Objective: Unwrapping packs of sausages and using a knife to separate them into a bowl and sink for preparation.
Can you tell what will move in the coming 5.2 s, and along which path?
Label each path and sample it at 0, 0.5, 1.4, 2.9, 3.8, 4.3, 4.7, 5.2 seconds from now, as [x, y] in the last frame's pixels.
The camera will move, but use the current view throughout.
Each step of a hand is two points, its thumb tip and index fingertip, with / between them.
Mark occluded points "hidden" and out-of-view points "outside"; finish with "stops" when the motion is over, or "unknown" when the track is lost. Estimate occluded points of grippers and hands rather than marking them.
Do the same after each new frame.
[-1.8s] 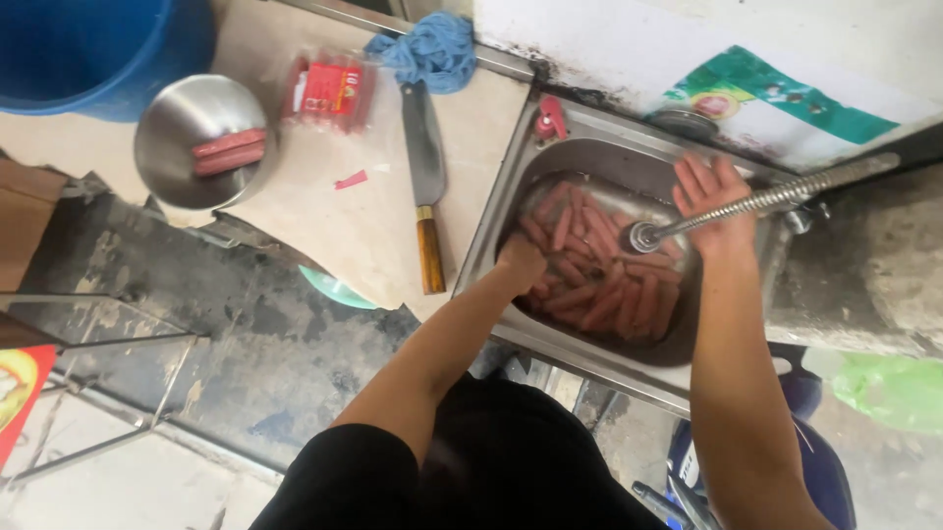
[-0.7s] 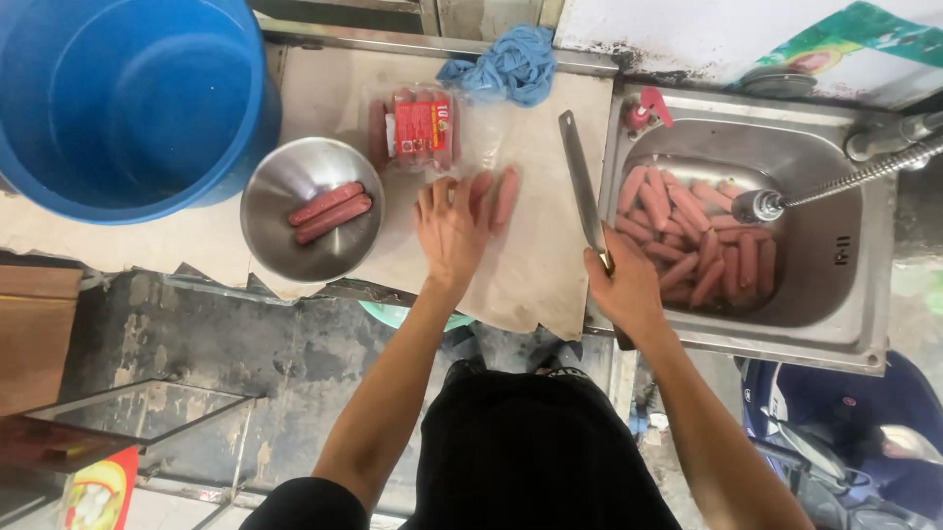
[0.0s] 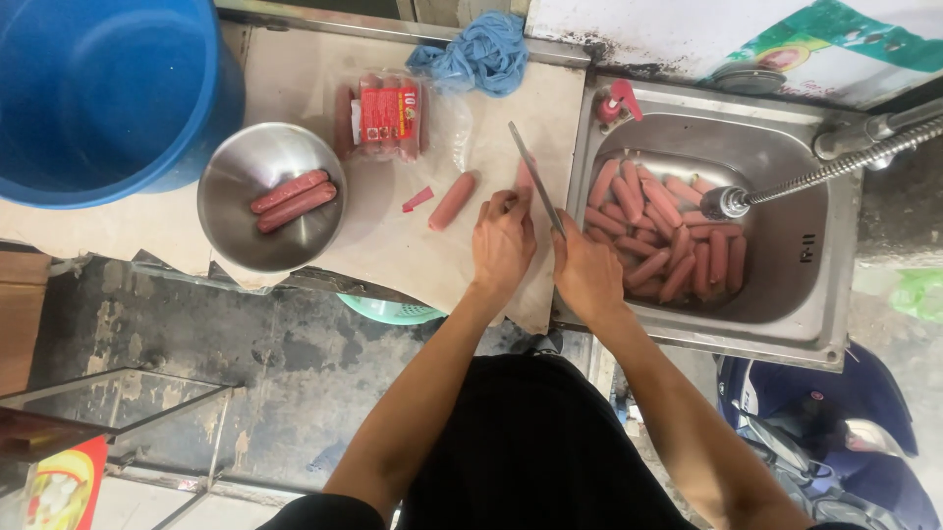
large knife with wooden handle: [547, 202] [534, 192] [560, 207] [523, 212] [540, 202] [534, 206] [528, 205] [524, 219]
pink sausage: [523, 185] [525, 181] [527, 177] [515, 177] [246, 206] stops
pink sausage: [452, 200] [452, 200] [452, 200] [452, 200] [453, 200] [505, 193] stops
left hand: [524, 215]/[529, 193] [520, 223]/[526, 207] [535, 218]/[535, 208] [509, 219]/[511, 204] [454, 215]/[459, 194] [508, 206]/[510, 196] [506, 222]/[509, 210] [500, 230]/[505, 215]
right hand: [558, 234]/[556, 211] [541, 227]/[542, 205] [561, 244]/[566, 221] [531, 252]/[534, 227] [535, 239]/[537, 218] [535, 243]/[533, 217] [530, 245]/[528, 216] [529, 259]/[530, 232]

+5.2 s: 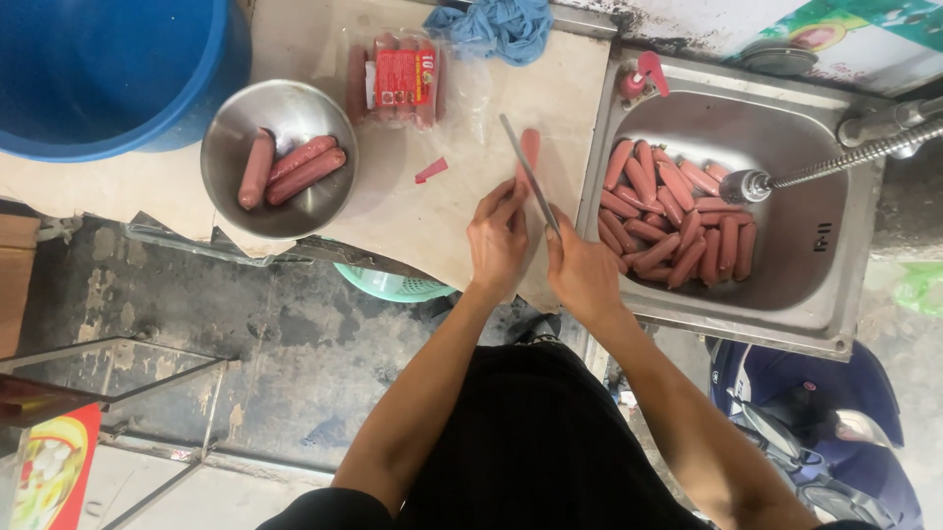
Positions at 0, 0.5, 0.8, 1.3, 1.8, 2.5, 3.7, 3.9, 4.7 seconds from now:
large knife with wooden handle: [539, 196] [569, 188] [562, 186] [545, 184] [539, 188] [528, 192] [757, 250] [768, 266] [695, 197]
pink sausage: [526, 162] [527, 159] [528, 161] [518, 160] [520, 160] [521, 156] [276, 154] stops
left hand: [520, 204]/[526, 188] [534, 193]/[528, 183] [534, 180]/[520, 188] [523, 180]/[524, 169] [522, 190]/[522, 180] [517, 196]/[519, 183] [660, 204]/[671, 195] [663, 191]/[675, 182] [518, 163]/[501, 128]
right hand: [551, 234]/[551, 207] [572, 221]/[575, 198] [566, 221]/[566, 199] [553, 215]/[552, 193] [548, 220]/[547, 197] [540, 230]/[537, 201] [737, 285]/[742, 279] [762, 294]/[760, 280] [689, 232]/[690, 241]

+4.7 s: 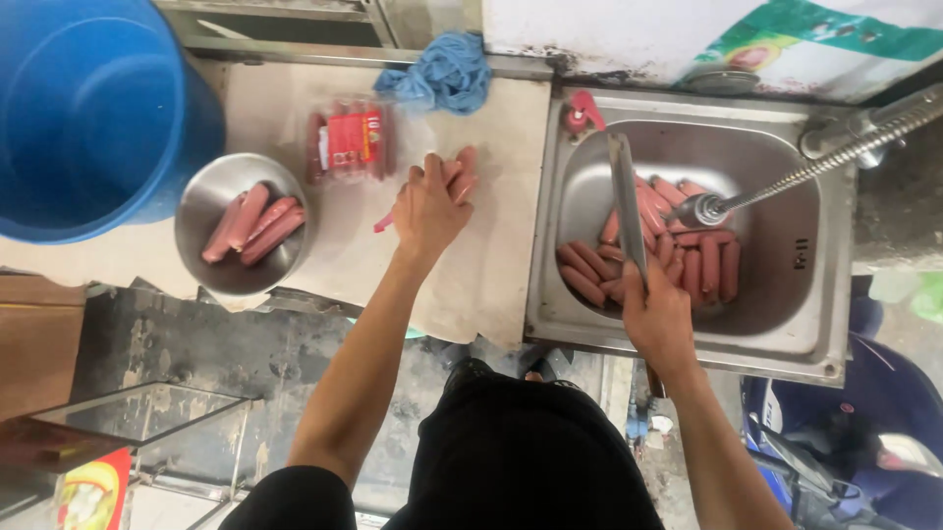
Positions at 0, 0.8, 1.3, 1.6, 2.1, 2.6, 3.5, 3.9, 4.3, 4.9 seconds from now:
large knife with wooden handle: [631, 228] [523, 233] [513, 227] [512, 231] [498, 226] [526, 229] [501, 212] [505, 220] [496, 237] [537, 219]
pink sausage: [461, 187] [465, 223] [477, 213] [479, 213] [479, 207] [481, 205] [475, 209] [475, 207] [478, 207] [366, 185]
pink sausage: [458, 168] [430, 180] stops
left hand: [458, 208]/[438, 178] [487, 228]/[485, 207] [491, 225]/[496, 210] [494, 231]/[499, 217] [493, 244]/[497, 232] [503, 238]/[501, 226] [490, 229]/[490, 214] [487, 234]/[489, 222] [487, 235]/[487, 222] [399, 223]/[396, 205]
right hand: [626, 264]/[632, 272] [522, 262]/[532, 260] [521, 260]/[524, 237] [517, 259]/[520, 233] [507, 260]/[510, 233] [532, 264]/[534, 241] [514, 249]/[511, 220] [515, 259]/[516, 235] [510, 265]/[508, 240] [511, 269]/[510, 245]

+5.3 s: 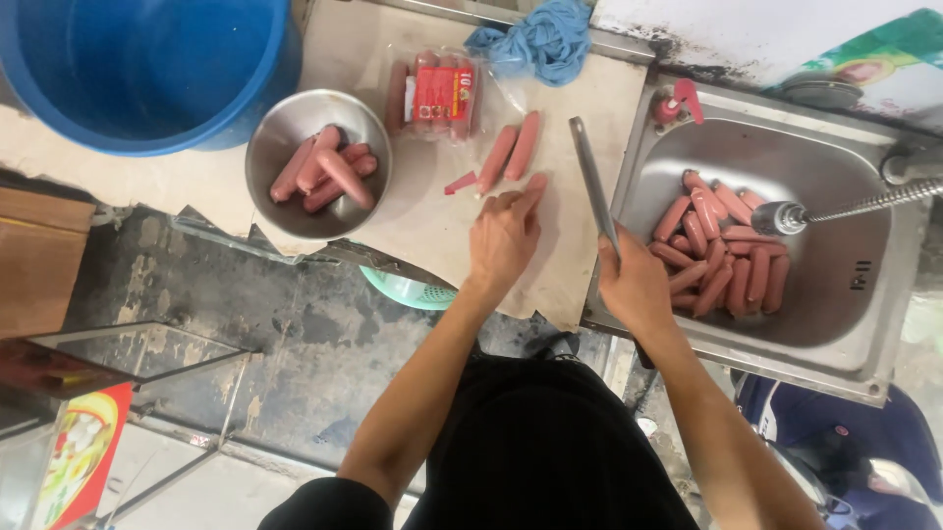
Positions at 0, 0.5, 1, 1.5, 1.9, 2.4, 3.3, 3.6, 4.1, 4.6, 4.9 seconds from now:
large knife with wooden handle: [600, 206] [591, 196] [586, 200] [577, 210] [614, 206] [585, 201] [573, 208] [590, 200] [611, 195] [599, 203] [588, 201]
pink sausage: [526, 200] [568, 181] [569, 179] [573, 179] [566, 178] [560, 185] [558, 181] [561, 182] [338, 144] [352, 148] [352, 148]
pink sausage: [522, 146] [522, 146] [522, 146] [522, 146] [522, 146] [522, 146] [522, 146] [522, 146] [522, 146] [566, 180] [566, 181]
left hand: [534, 219]/[538, 194] [573, 203]/[575, 195] [565, 220]/[572, 204] [564, 226]/[569, 214] [564, 201]/[557, 198] [563, 199]/[565, 192] [555, 219]/[559, 210] [568, 216]/[561, 205] [366, 143]/[341, 124] [571, 206]/[573, 185] [569, 210]/[571, 202]
right hand: [600, 241]/[604, 220] [597, 231]/[599, 207] [594, 240]/[592, 217] [586, 250]/[587, 219] [615, 243]/[616, 225] [591, 236]/[592, 215] [584, 250]/[582, 218] [594, 241]/[601, 224] [608, 229]/[615, 211] [601, 240]/[605, 217] [594, 237]/[595, 213]

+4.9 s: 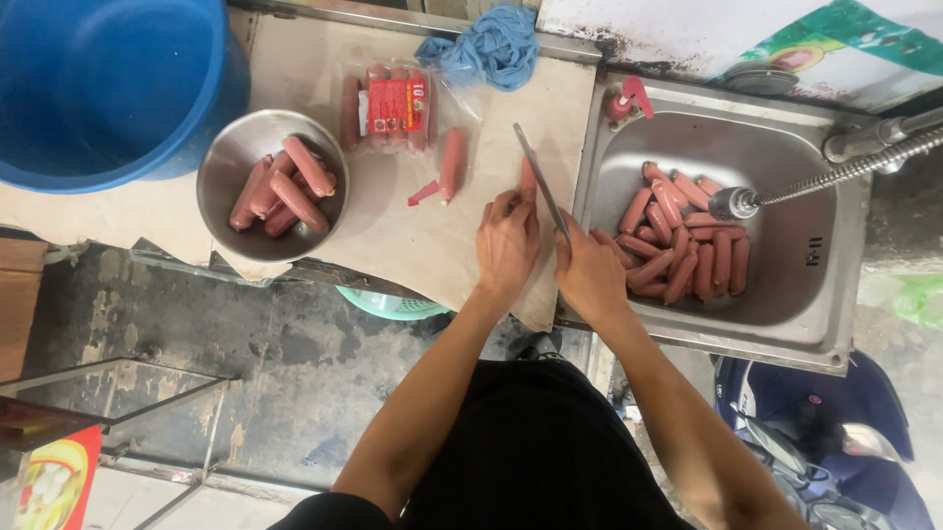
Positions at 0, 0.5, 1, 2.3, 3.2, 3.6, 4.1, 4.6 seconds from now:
large knife with wooden handle: [550, 202] [544, 202] [535, 210] [530, 198] [560, 195] [553, 194] [552, 200] [540, 194]
pink sausage: [528, 183] [530, 181] [528, 179] [519, 184] [528, 185] [304, 158] [286, 162] [286, 162]
pink sausage: [452, 163] [452, 163] [452, 163] [452, 163] [452, 163] [452, 163] [523, 186] [525, 189]
left hand: [532, 212]/[534, 203] [523, 228]/[529, 220] [521, 225]/[527, 217] [521, 221]/[522, 209] [529, 207]/[513, 195] [335, 163]/[306, 129] [527, 213]/[529, 199] [526, 222]/[529, 211]
right hand: [558, 237]/[557, 212] [552, 236]/[552, 212] [548, 248]/[547, 220] [542, 239]/[538, 207] [560, 235]/[565, 217] [549, 227]/[561, 212] [556, 234]/[558, 212] [551, 229]/[550, 205]

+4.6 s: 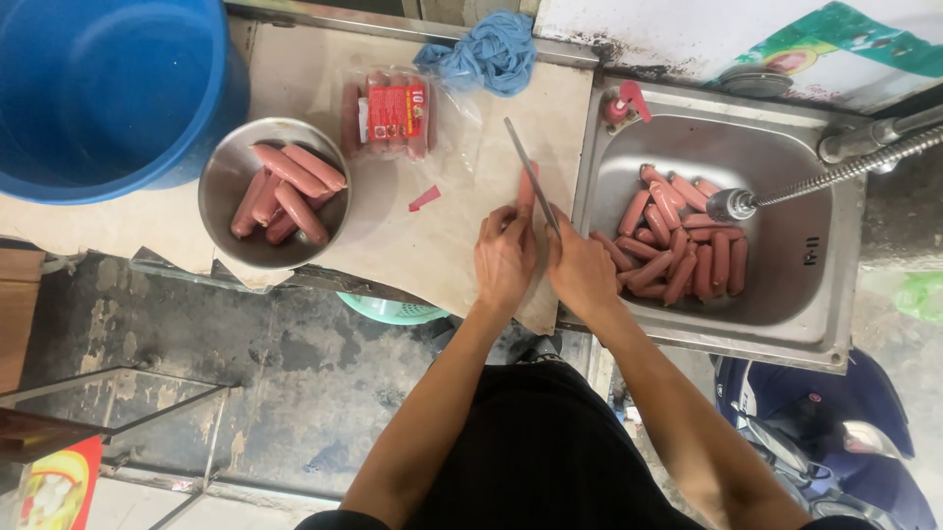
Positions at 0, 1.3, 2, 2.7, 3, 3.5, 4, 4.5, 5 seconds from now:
large knife with wooden handle: [541, 197] [537, 214] [560, 211] [538, 193] [535, 199] [535, 221] [577, 200] [618, 190] [758, 254]
pink sausage: [526, 193] [537, 183] [520, 190] [522, 189] [523, 187] [525, 186] [529, 187] [298, 160] [320, 172]
left hand: [527, 225]/[530, 214] [526, 222]/[527, 212] [524, 208]/[516, 215] [526, 215]/[526, 203] [524, 219]/[525, 205] [523, 221]/[524, 208] [545, 204]/[519, 187] [327, 161]/[309, 153] [604, 277]/[665, 255]
right hand: [552, 232]/[550, 208] [548, 251]/[546, 225] [562, 244]/[564, 228] [546, 227]/[545, 203] [544, 233]/[541, 208] [549, 260]/[547, 231] [578, 245]/[583, 228] [622, 232]/[623, 219] [746, 291]/[739, 289]

